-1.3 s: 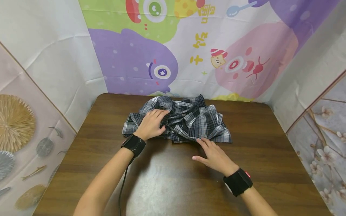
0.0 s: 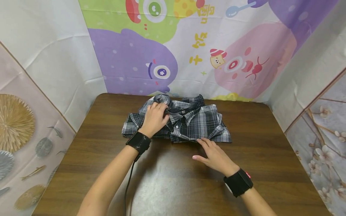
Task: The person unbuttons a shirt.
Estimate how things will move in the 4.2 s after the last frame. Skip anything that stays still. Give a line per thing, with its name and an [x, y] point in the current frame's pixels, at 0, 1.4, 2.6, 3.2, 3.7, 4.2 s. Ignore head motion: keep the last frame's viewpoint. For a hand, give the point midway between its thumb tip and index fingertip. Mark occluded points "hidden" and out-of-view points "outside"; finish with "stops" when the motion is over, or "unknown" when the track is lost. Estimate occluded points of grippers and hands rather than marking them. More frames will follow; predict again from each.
black and gray plaid shirt: [180, 120] [179, 122] [180, 131] [180, 127] [179, 120] [178, 121]
left hand: [167, 111] [164, 118] [160, 132] [156, 114] [156, 99] [158, 106]
right hand: [193, 146] [197, 113] [200, 127] [201, 108] [201, 94] [200, 101]

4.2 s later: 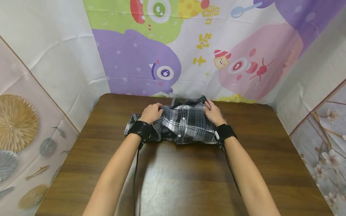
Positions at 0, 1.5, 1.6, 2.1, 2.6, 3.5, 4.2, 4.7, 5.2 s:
black and gray plaid shirt: [181, 122] [180, 124] [180, 124] [181, 124] [181, 127] [182, 133] [182, 134] [182, 129] [177, 124]
left hand: [161, 106] [145, 135] [144, 134] [128, 122] [122, 122] [149, 114] [137, 115] [124, 111] [126, 112]
right hand: [203, 102] [216, 139] [218, 137] [229, 129] [230, 129] [217, 130] [227, 130] [229, 118] [224, 118]

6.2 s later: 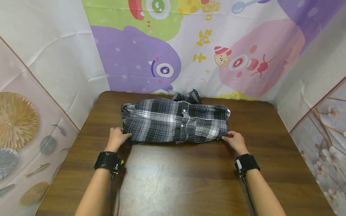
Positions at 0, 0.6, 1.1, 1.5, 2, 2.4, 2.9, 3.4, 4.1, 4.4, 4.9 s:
black and gray plaid shirt: [176, 121] [176, 120] [178, 122] [179, 129] [180, 130] [179, 130] [180, 130] [180, 131] [182, 139] stops
left hand: [127, 131] [125, 117] [131, 108] [129, 111] [131, 114] [125, 126] [131, 128] [129, 114] [129, 131] [141, 141] [154, 157]
right hand: [221, 134] [226, 118] [228, 108] [230, 111] [232, 117] [225, 135] [225, 132] [232, 121] [233, 131] [226, 144] [224, 150]

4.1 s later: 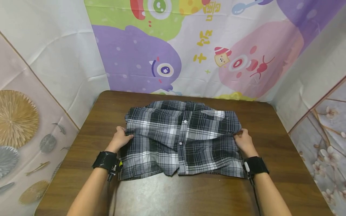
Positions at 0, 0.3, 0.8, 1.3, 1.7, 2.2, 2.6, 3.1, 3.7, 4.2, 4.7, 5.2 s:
black and gray plaid shirt: [182, 139] [182, 140] [182, 142] [182, 146] [182, 147] [182, 148] [182, 149] [182, 147] stops
left hand: [129, 131] [141, 141] [154, 157] [153, 144] [147, 106] [149, 99] [154, 103] [154, 101] [141, 103] [158, 108] [150, 99] [160, 116]
right hand: [233, 131] [226, 143] [224, 150] [231, 145] [233, 114] [220, 112] [218, 117] [216, 109] [204, 111] [200, 123] [210, 107] [208, 109]

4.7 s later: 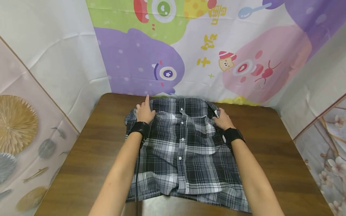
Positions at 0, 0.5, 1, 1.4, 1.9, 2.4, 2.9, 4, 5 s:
left hand: [151, 103] [162, 120] [159, 115] [166, 111] [172, 145] [175, 128] [180, 130] [169, 112] [165, 152]
right hand: [213, 112] [211, 113] [210, 115] [212, 112] [205, 107] [196, 114] [200, 112] [202, 106] [187, 159]

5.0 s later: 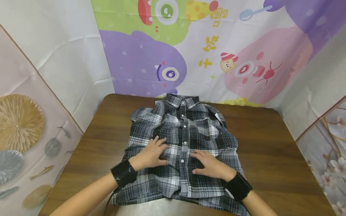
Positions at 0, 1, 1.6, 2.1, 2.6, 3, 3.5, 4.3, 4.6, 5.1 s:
left hand: [168, 153] [167, 186] [165, 191] [168, 191] [174, 165] [175, 160] [175, 161] [174, 164] [176, 160] [184, 146]
right hand: [189, 159] [194, 190] [194, 192] [194, 185] [182, 168] [177, 166] [179, 165] [184, 165] [185, 160] [187, 148]

